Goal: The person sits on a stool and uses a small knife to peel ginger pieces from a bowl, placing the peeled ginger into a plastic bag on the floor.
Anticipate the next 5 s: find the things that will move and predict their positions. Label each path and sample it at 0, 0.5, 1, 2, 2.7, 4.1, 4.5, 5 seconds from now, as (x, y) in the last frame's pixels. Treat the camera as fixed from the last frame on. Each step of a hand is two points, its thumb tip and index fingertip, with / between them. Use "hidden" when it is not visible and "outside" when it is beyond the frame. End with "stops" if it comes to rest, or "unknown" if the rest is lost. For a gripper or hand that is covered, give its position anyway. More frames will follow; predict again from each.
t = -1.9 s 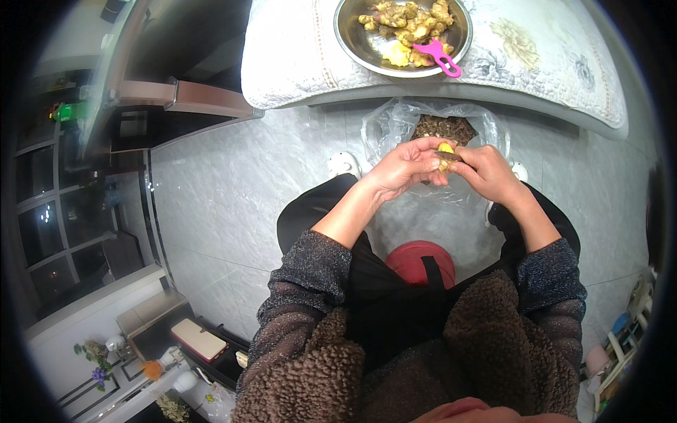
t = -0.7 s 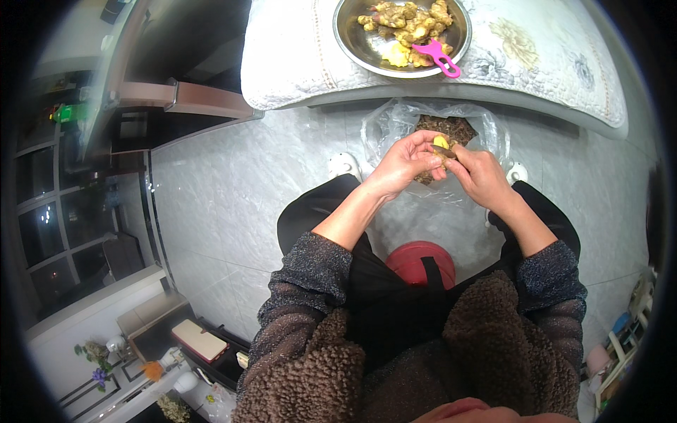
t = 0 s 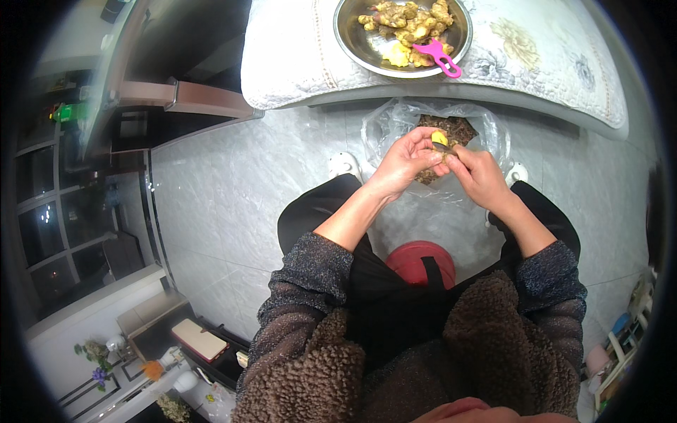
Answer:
small knife with peach handle: (451, 151) (459, 146) (458, 147) (459, 149) (456, 151) (464, 138) (455, 150) (461, 143)
right hand: (448, 160)/(454, 161) (446, 163)/(460, 152) (444, 162)/(460, 153) (446, 161)/(459, 155) (447, 162)/(458, 154) (456, 147)/(452, 149) (449, 159)/(451, 158) (456, 153)/(458, 152)

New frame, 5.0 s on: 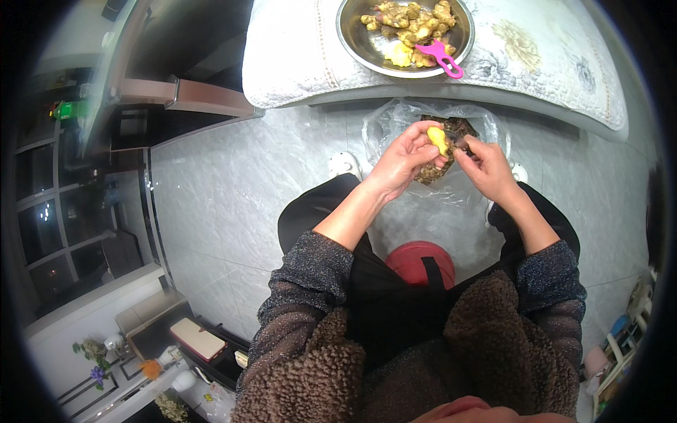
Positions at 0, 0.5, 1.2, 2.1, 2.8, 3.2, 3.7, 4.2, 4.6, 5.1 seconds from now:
right hand: (456, 153)/(459, 152) (451, 164)/(461, 153) (447, 162)/(460, 154) (457, 151)/(462, 149) (446, 163)/(459, 161) (448, 161)/(456, 163) (453, 153)/(457, 161) (460, 148)/(462, 145) (456, 155)/(461, 154) (461, 150)/(463, 149)

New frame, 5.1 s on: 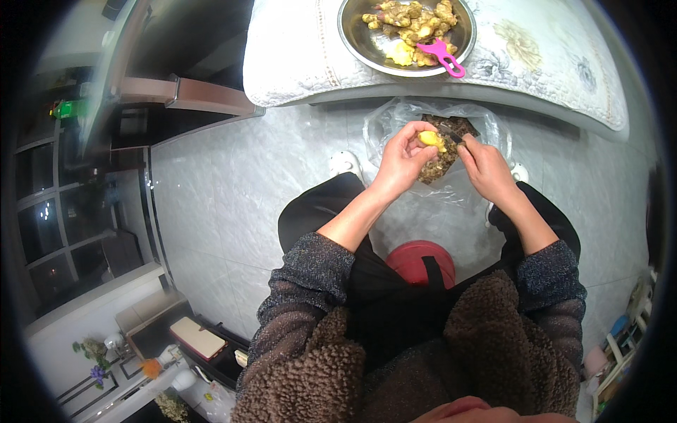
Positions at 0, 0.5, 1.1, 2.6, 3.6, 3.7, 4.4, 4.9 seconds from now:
small yellow ginger piece: (432, 140) (438, 145) (441, 148) (445, 154) stops
small knife with peach handle: (460, 141) (464, 144) (461, 150) (460, 158) (461, 153) (461, 155) (461, 156) (455, 167)
left hand: (437, 150)/(436, 131) (441, 153)/(441, 133) (443, 155)/(451, 131) (444, 159)/(456, 142) (445, 155)/(455, 140) (444, 155)/(455, 142) (441, 157)/(454, 145) (440, 159)/(453, 150)
right hand: (462, 149)/(464, 148) (455, 149)/(462, 149) (452, 162)/(467, 159) (449, 168)/(466, 164) (453, 167)/(464, 157) (452, 167)/(463, 158) (450, 169)/(460, 155) (449, 178)/(451, 160)

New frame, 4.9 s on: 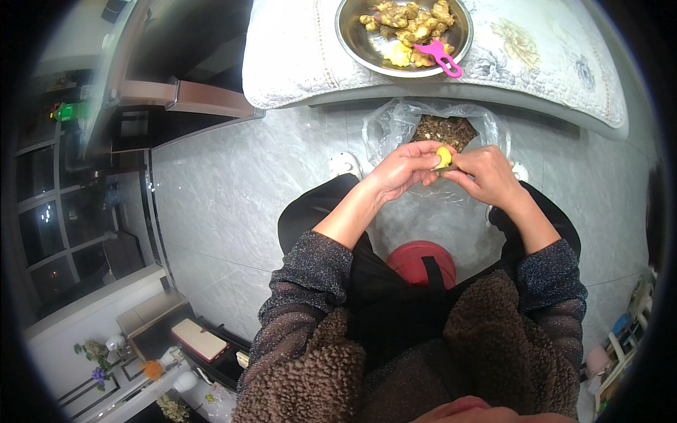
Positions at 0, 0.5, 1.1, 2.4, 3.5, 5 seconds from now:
small knife with peach handle: (454, 167) (457, 158) (461, 149) (462, 148) (457, 147) (454, 149)
left hand: (439, 159)/(451, 150) (438, 159)/(451, 148) (436, 147)/(449, 135) (436, 152)/(439, 134) (437, 156)/(438, 141) (440, 160)/(436, 146)
right hand: (448, 178)/(450, 160) (447, 174)/(455, 156) (456, 159)/(468, 159) (455, 158)/(460, 156) (449, 155)/(453, 157) (447, 154)/(440, 158)

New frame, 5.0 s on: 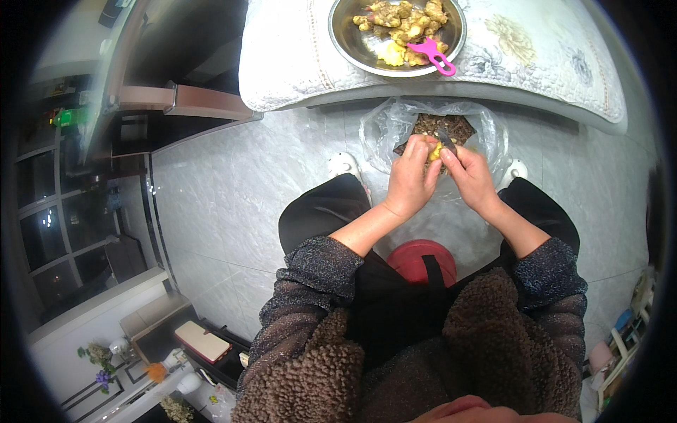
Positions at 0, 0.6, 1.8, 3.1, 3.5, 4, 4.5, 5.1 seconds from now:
small yellow ginger piece: (436, 152) (432, 141) (450, 143) (436, 153) (437, 158) (441, 151) (415, 103) (387, 43)
small knife with peach handle: (451, 147) (460, 137) (469, 161) (470, 135) (459, 142) (463, 135) (461, 131) (460, 129)
left hand: (436, 158)/(432, 145) (433, 150)/(427, 138) (437, 158)/(439, 147) (440, 159)/(434, 144) (441, 164)/(438, 148) (443, 155)/(439, 139) (418, 108)/(411, 96) (406, 104)/(412, 102)
right hand: (443, 152)/(436, 157) (453, 151)/(453, 137) (460, 140)/(455, 144) (458, 142)/(455, 139) (446, 154)/(449, 151) (455, 143)/(454, 137) (453, 139)/(453, 134) (453, 138)/(451, 140)

